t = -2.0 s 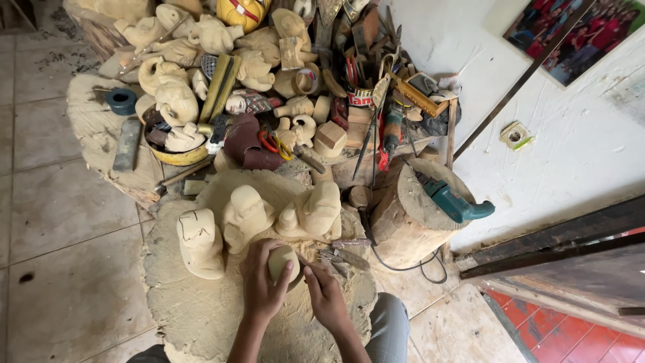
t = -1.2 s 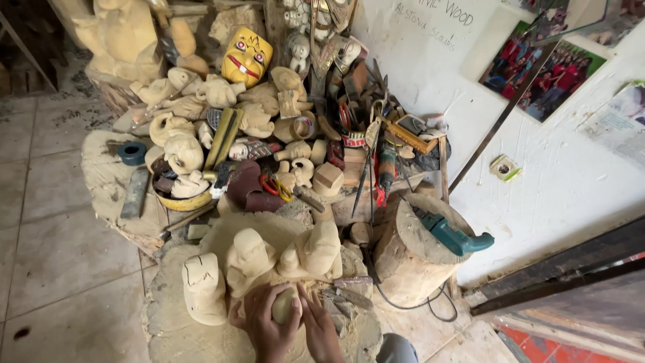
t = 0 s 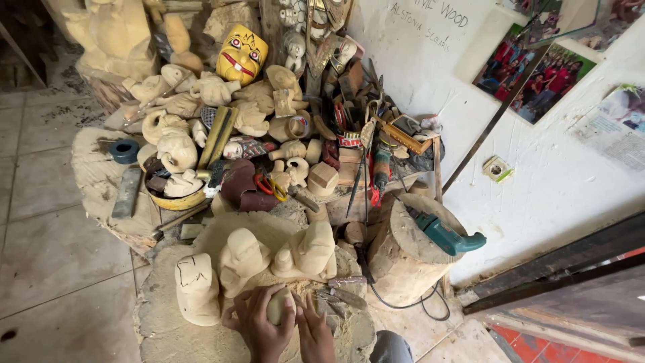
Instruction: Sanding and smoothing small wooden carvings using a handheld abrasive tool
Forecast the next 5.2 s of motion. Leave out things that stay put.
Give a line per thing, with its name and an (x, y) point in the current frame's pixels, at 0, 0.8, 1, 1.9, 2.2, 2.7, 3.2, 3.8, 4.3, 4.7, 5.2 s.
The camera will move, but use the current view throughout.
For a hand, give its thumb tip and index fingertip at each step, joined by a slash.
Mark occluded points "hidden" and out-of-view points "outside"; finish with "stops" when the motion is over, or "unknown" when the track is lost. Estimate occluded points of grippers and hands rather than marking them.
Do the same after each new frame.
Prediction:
right hand: (298, 311)/(293, 294) (298, 308)/(292, 293) (298, 298)/(292, 311) (294, 296)/(287, 295) (298, 307)/(290, 308) (299, 299)/(294, 288) (296, 299)/(286, 293) (301, 319)/(299, 303) (299, 313)/(294, 301) (301, 306)/(293, 298) (299, 302)/(292, 297)

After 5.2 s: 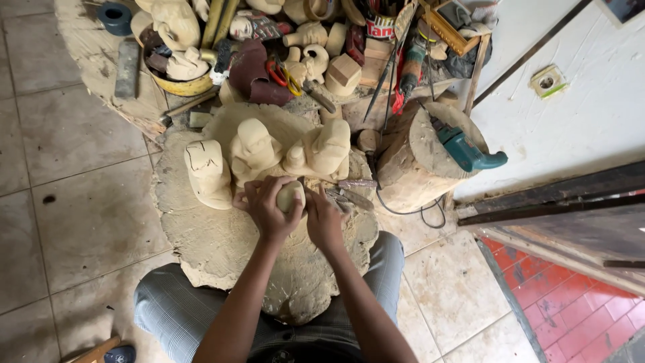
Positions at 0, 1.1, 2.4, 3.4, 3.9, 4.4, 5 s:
pale wooden figurine carving: (289, 198) (275, 209) (278, 197) (281, 212) (275, 205) (283, 219) (273, 210)
small dark sanding stick: (307, 189) hidden hidden (313, 220) (297, 205) (303, 212) (292, 191)
left hand: (299, 194)/(296, 184) (258, 201)/(273, 187) (264, 186)/(278, 175) (255, 191)/(265, 184) (278, 188)/(265, 177) (303, 203)/(306, 194) (252, 178)/(270, 183)
right hand: (307, 198)/(300, 193) (314, 216)/(301, 194) (327, 229)/(308, 207) (320, 236)/(316, 213) (296, 222)/(298, 201) (306, 213)/(303, 196) (292, 203)/(288, 187)

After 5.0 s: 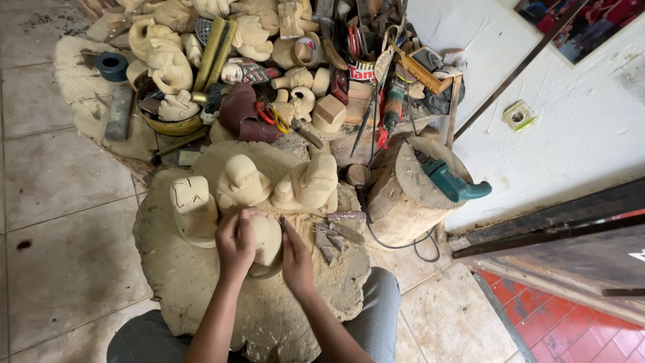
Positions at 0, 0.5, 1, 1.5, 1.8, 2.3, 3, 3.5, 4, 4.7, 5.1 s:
pale wooden figurine carving: (264, 242) (252, 240) (252, 237) (247, 239) (253, 239) (253, 238) (252, 237) (256, 239) (250, 237) (259, 238) (264, 241)
small dark sanding stick: (283, 224) (267, 210) (264, 209) (264, 212) (271, 214) (271, 214) (266, 210) (273, 215) (266, 219) (283, 228) (279, 214)
left hand: (243, 211)/(261, 215) (247, 212)/(251, 213) (244, 211)/(251, 214) (226, 217)/(235, 217) (230, 216)/(240, 216) (229, 218)/(241, 217) (232, 218)/(243, 217) (229, 218)/(240, 216) (228, 223)/(235, 216) (231, 220)/(240, 215) (233, 221)/(243, 217)
right hand: (283, 236)/(279, 220) (274, 215)/(263, 204) (272, 212)/(260, 202) (268, 216)/(261, 206) (279, 221)/(268, 211) (273, 226)/(265, 212) (269, 214)/(262, 209) (278, 216)/(269, 211) (267, 231)/(263, 213) (283, 238)/(285, 218) (277, 217)/(275, 213)

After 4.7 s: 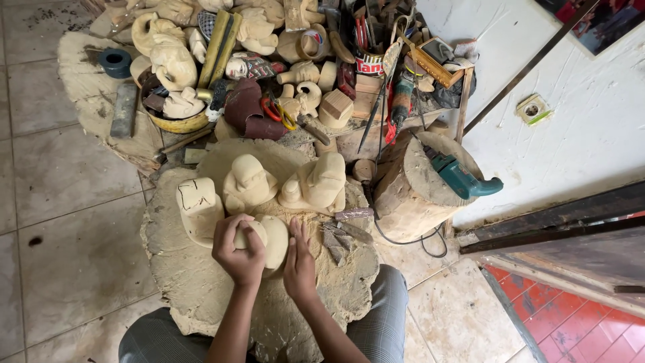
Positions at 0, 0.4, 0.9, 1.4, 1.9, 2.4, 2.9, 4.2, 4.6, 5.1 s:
pale wooden figurine carving: (268, 242) (273, 245) (274, 246) (274, 246) (282, 248) (282, 247) (276, 246) (293, 232) (288, 241) (286, 250)
small dark sanding stick: (292, 230) (288, 216) (277, 207) (268, 210) (273, 213) (292, 216) (291, 218) (320, 243) (312, 239) (322, 222)
left hand: (240, 224)/(249, 219) (242, 225)/(251, 221) (253, 222)/(259, 217) (250, 222)/(256, 217) (259, 220)/(266, 215) (258, 221)/(267, 218) (251, 222)/(259, 219) (308, 298)/(320, 271) (302, 301)/(316, 279) (326, 343)/(331, 303)
right hand: (292, 241)/(293, 220) (286, 219)/(284, 215) (280, 213)/(276, 212) (277, 222)/(267, 219) (282, 217)/(273, 217) (296, 221)/(290, 220) (291, 222)/(284, 219) (319, 263)/(315, 251) (315, 259)/(311, 243) (328, 239)/(319, 224)

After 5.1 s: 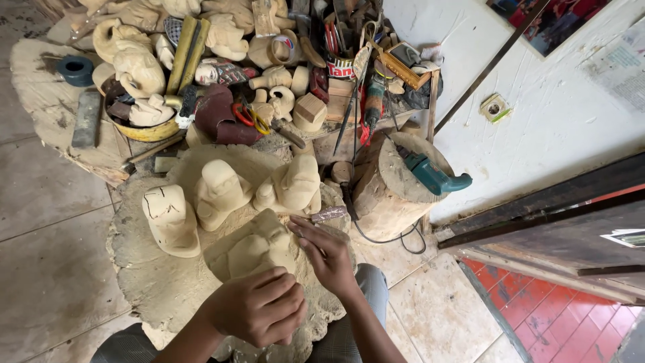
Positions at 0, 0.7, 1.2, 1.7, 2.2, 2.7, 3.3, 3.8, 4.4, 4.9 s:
pale wooden figurine carving: (255, 252) (256, 251) (257, 237) (256, 232) (263, 240) (255, 244) (245, 247) (250, 240) (237, 255) (242, 254)
small dark sanding stick: (293, 223) (294, 239) (300, 248) (299, 250) (316, 237) (290, 235) (278, 206) (286, 213) (271, 215) (285, 255)
left hand: (297, 341)/(303, 302) (293, 304)/(283, 303) (221, 290)/(269, 277) (278, 242)/(249, 202) (267, 224)/(256, 201) (267, 225)/(262, 213) (271, 231)/(266, 221) (268, 227)/(267, 222) (259, 230)/(255, 230) (259, 230)/(257, 228)
right hand: (300, 239)/(290, 225) (283, 241)/(282, 226) (285, 248)/(295, 230) (289, 249)/(298, 229) (318, 233)/(304, 238) (279, 242)/(282, 233) (274, 211)/(273, 205) (281, 225)/(282, 215) (274, 215)/(269, 211) (284, 266)/(283, 248)

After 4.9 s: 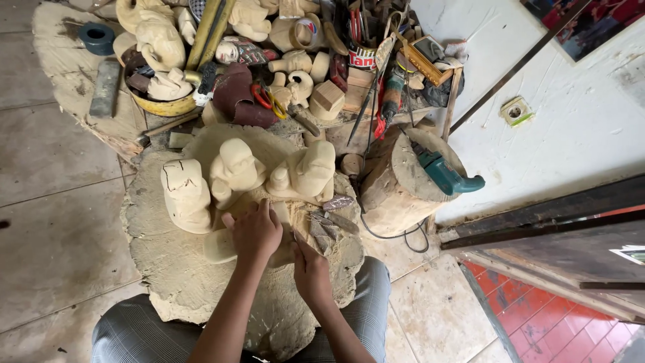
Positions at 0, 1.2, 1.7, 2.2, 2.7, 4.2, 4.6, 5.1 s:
pale wooden figurine carving: (252, 234) (250, 231) (253, 230) (250, 230) (252, 228) (264, 235) (274, 233) (276, 234)
small dark sanding stick: (295, 237) (291, 222) (292, 220) (289, 237) (286, 233) (295, 231) (299, 233) (298, 237)
left hand: (271, 211)/(268, 209) (271, 206)/(267, 210) (270, 204)/(268, 209) (271, 209)/(268, 203) (274, 210)/(270, 201) (288, 256)/(281, 203) (303, 262)/(274, 196) (306, 259)/(274, 197)
right hand: (293, 248)/(294, 230) (288, 230)/(285, 219) (292, 230)/(285, 217) (301, 255)/(288, 238) (298, 250)/(284, 232) (296, 237)/(293, 234) (305, 243)/(300, 238) (305, 245)/(300, 242)

